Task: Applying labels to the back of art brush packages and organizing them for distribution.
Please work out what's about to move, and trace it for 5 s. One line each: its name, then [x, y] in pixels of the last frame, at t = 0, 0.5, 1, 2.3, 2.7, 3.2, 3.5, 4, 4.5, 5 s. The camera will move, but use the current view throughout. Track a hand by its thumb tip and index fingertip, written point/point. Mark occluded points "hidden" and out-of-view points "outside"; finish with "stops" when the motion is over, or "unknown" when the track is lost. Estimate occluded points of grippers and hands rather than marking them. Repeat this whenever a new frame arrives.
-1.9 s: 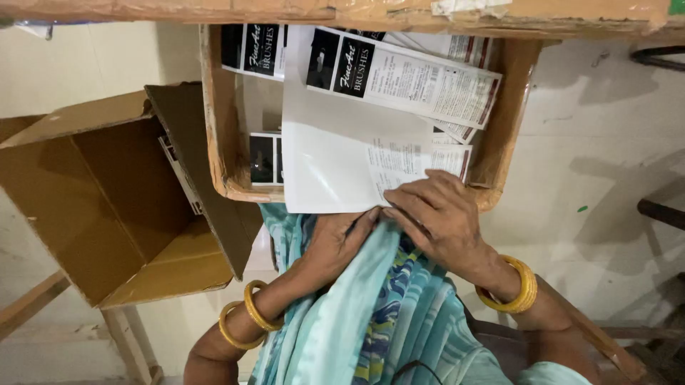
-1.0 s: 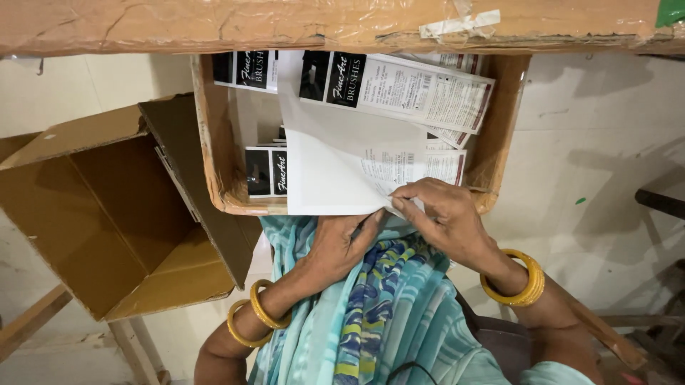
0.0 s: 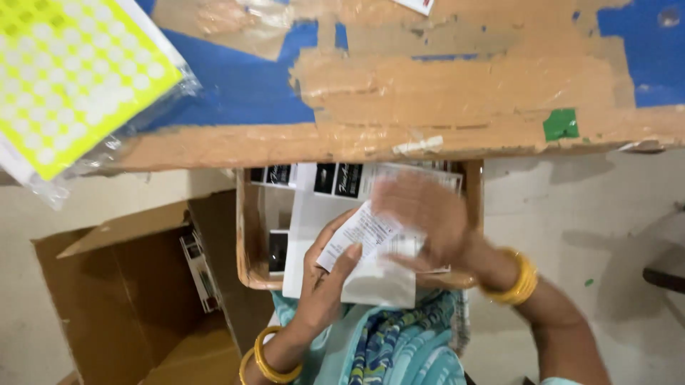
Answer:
white printed label: [356, 237] [342, 218] [356, 201] [419, 99] [410, 95] [407, 93] [406, 93] [407, 96] [398, 92] [391, 212]
black and white brush package: hidden outside [382, 90] [406, 94] [406, 94] [406, 94] [406, 94] [409, 98] [399, 94] [388, 209]
left hand: [357, 246]/[363, 211] [346, 230]/[350, 199] [360, 214]/[366, 177] [374, 112]/[342, 69] [373, 96]/[336, 46] [373, 92]/[333, 38] [372, 94]/[333, 41] [390, 104]/[373, 45] [336, 128]/[334, 87] [333, 342]/[336, 333]
right hand: [375, 241]/[377, 203] outside [428, 133]/[440, 74] [457, 101]/[463, 102] [445, 101]/[452, 97] [442, 101]/[449, 97] [440, 101]/[447, 98] [425, 107]/[472, 61] [382, 155]/[438, 64] [432, 232]/[411, 200]

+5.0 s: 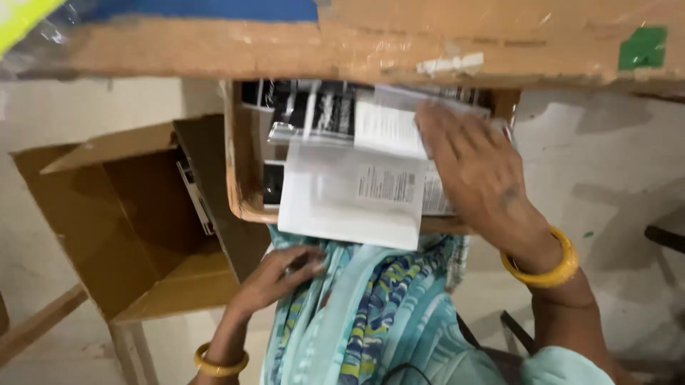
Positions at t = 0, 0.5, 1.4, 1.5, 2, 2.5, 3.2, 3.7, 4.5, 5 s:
white label backing sheet: [348, 187] [353, 173] [361, 185] [360, 184] [364, 185] [357, 200] [368, 197] stops
white printed label: [391, 128] [412, 90] [412, 90] [412, 90] [412, 90] [412, 90] [412, 90] hidden hidden hidden
white printed label: [386, 184] [386, 184] [398, 193] [397, 193] [396, 193] [420, 180] [334, 166] [342, 146] [358, 146] [401, 81]
black and white brush package: [387, 124] [409, 92] stops
left hand: [317, 265]/[321, 256] [367, 233]/[373, 219] [369, 255]/[382, 230] [373, 248]/[383, 225] [375, 234]/[382, 222] [365, 243]/[365, 235] [336, 156]/[342, 113] [305, 137]/[297, 91] [327, 121]/[332, 87] [407, 66]/[409, 2]
right hand: [437, 155]/[416, 113] [398, 242]/[392, 217] [399, 214]/[397, 203] [396, 216]/[396, 202] [397, 211]/[399, 200] [443, 171]/[437, 172] [342, 192]/[351, 167] [364, 13]/outside [474, 61]/outside [483, 63]/[499, 52]

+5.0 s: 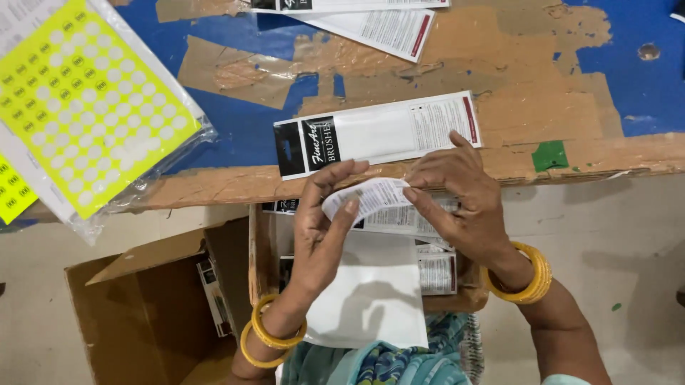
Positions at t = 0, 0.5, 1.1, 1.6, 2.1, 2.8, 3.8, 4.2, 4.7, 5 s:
white label backing sheet: [364, 283] [364, 283] [364, 283] [364, 283] [364, 283] [364, 283] [354, 294] [232, 307] [237, 233] [238, 207]
white printed label: [368, 198] [382, 146] [383, 133] [381, 131] [377, 130] [376, 129] [364, 247] [383, 204] [398, 201] hidden
black and white brush package: [377, 135] [378, 135] [378, 132] [378, 132] [378, 132] [378, 132] [354, 247] [379, 201] [395, 198] [403, 210]
bunch of brush packages: [401, 225] [401, 225] [401, 225] [401, 225] [401, 225] [401, 225] [401, 225] [401, 225] [376, 238] [383, 243]
left hand: [354, 201]/[351, 167] [357, 176]/[356, 142] [346, 141]/[312, 112] [346, 133]/[302, 95] [342, 134]/[300, 97] [343, 131]/[303, 95] [307, 270]/[288, 249] [154, 334]/[159, 324] [249, 194]/[239, 181] [284, 210]/[283, 194]
right hand: [406, 193]/[412, 187] [432, 131]/[442, 133] [420, 135]/[428, 132] [412, 129]/[419, 125] [408, 126]/[415, 126] [407, 129]/[415, 127] [428, 257]/[399, 230] [413, 244]/[416, 210] [426, 243]/[430, 209] [431, 211]/[435, 187]

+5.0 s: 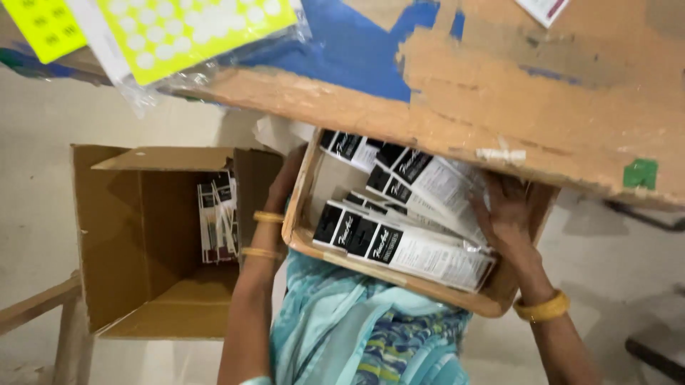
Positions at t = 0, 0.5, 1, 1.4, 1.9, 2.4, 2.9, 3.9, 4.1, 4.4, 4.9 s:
black and white brush package: [439, 187] [405, 207] [398, 231] hidden hidden hidden hidden hidden hidden hidden hidden
bunch of brush packages: [412, 214] [394, 224] [389, 241] [408, 229] [426, 174] [242, 218] [159, 248] [209, 225] stops
brown taped tray: [415, 214] [394, 222] [393, 196] stops
left hand: [315, 155]/[317, 139] [281, 213]/[286, 198] [369, 280]/[358, 261] [369, 271]/[358, 264] [425, 239]/[362, 194] [295, 275]/[263, 250] [172, 269]/[118, 282] [217, 185]/[213, 179] [218, 201]/[217, 201] [194, 228]/[185, 235] [189, 193]/[164, 192]
right hand: [473, 195]/[482, 173] [458, 149]/[423, 165] [413, 258]/[408, 237] [429, 247]/[407, 203] [465, 191]/[449, 178] [296, 245]/[274, 227] [187, 229]/[194, 217] [300, 156]/[296, 133] [329, 115]/[323, 67] [350, 102]/[336, 62] [342, 116]/[343, 68]

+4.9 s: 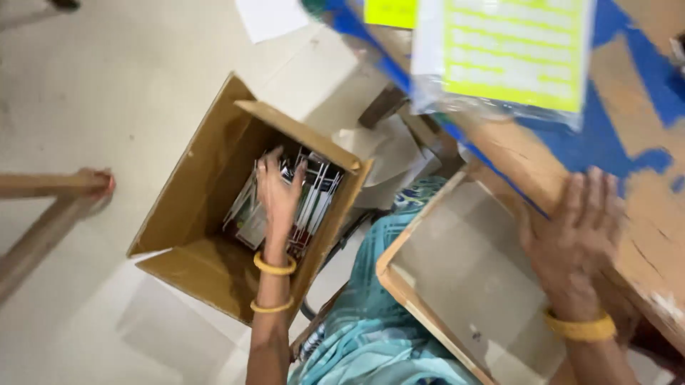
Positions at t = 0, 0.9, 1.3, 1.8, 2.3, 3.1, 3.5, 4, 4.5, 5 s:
plastic bag of yellow sticker and label sheets: [503, 51] outside [492, 18] [485, 34] [493, 41] [510, 67] [521, 84] [523, 99] [488, 75] [532, 52]
full sheet of printed labels: hidden hidden hidden hidden hidden [467, 83] [438, 113] [467, 134] [485, 165] [512, 156]
left hand: [301, 165]/[279, 149] [543, 59]/[526, 51] [465, 98]/[423, 33] [440, 95]/[411, 37] [480, 158]/[461, 134] [455, 87]/[453, 96] [399, 79]/[390, 64] [475, 140]/[479, 132] [460, 217]/[465, 203] [498, 210]/[498, 196]
right hand: [522, 207]/[578, 181] [512, 97]/[516, 69] [525, 86]/[519, 76] [500, 96]/[504, 73] [508, 78]/[515, 69] unknown

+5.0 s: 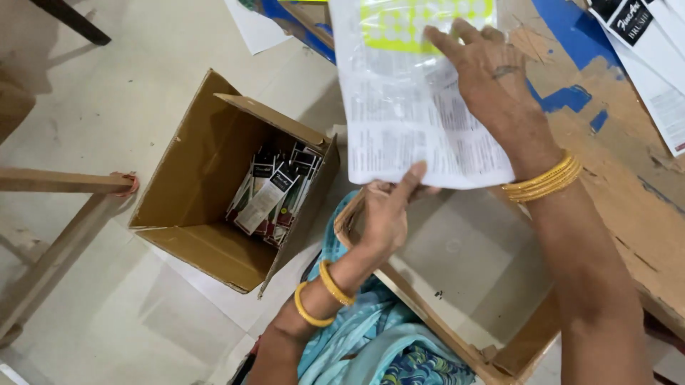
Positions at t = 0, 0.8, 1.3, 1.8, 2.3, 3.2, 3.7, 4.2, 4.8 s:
plastic bag of yellow sticker and label sheets: [417, 24] [410, 41] [425, 35] [425, 35] [438, 17] outside [441, 18] [373, 37] [372, 25]
full sheet of printed labels: [423, 118] [397, 131] [396, 128] [440, 141] [464, 150] [421, 108] [429, 203] [423, 249] [435, 265]
left hand: [418, 168]/[419, 156] [414, 182]/[407, 162] [413, 196]/[412, 174] [346, 171]/[351, 168] [410, 46]/[423, 53] outside outside [341, 16]/[348, 15] [448, 260]/[453, 231]
right hand: [473, 64]/[435, 28] [467, 76]/[433, 51] [442, 201]/[465, 159] [505, 192]/[489, 176] [498, 196]/[490, 192] [423, 179]/[413, 164] [437, 315]/[437, 300] [442, 343]/[451, 320] [435, 346]/[433, 324]

